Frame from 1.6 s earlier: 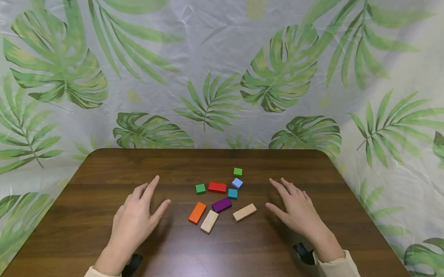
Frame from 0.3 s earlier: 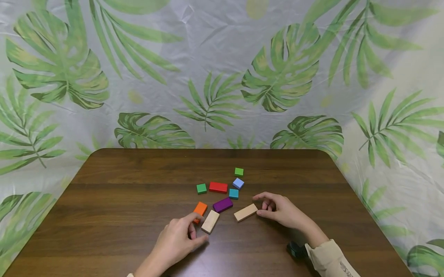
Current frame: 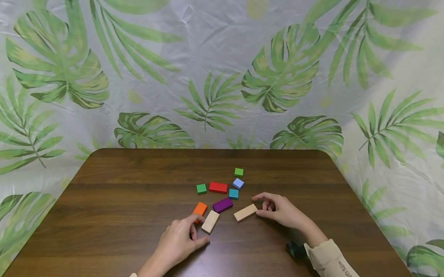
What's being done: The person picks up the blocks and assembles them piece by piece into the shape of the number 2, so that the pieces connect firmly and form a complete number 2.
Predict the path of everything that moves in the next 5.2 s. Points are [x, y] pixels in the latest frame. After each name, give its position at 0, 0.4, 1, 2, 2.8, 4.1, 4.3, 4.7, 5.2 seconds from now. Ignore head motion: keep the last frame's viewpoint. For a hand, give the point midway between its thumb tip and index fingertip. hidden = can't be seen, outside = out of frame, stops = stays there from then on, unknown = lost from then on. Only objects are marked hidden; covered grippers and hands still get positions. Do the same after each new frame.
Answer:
pale wooden block: [210, 222] [210, 222] [210, 222] [211, 221] [210, 225] [206, 235] stops
left hand: [211, 231] [211, 231] [212, 230] [212, 229] [208, 232] [203, 235] stops
right hand: [257, 205] [256, 205] [256, 206] [256, 206] [256, 207] [255, 207] [256, 208] [258, 211] [259, 216]

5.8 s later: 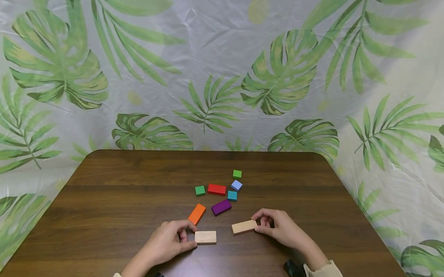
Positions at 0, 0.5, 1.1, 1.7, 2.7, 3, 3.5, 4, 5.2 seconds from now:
tan wooden block: [244, 227] [241, 230] [236, 232] [231, 236] stops
right hand: [256, 223] [253, 228] [248, 231] [244, 235] [243, 239] [243, 239] [243, 239] [244, 230] [211, 206]

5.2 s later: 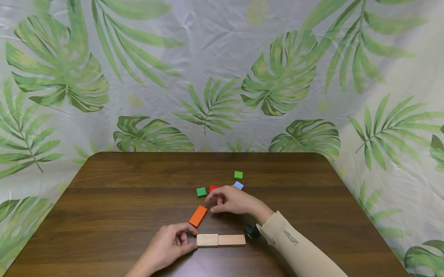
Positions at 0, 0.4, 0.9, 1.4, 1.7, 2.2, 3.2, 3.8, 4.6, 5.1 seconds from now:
right hand: [212, 207] [205, 207] [202, 208] [201, 210] [203, 210] [205, 210] [210, 213] [210, 217] stops

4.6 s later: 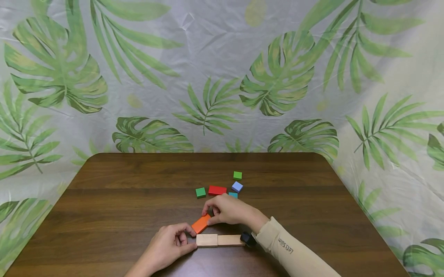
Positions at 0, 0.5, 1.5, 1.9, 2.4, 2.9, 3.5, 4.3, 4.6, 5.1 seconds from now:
right hand: [208, 219] [209, 219] [217, 210] [221, 208] [225, 206] [228, 205] [230, 205] [228, 203] [227, 203] [225, 205]

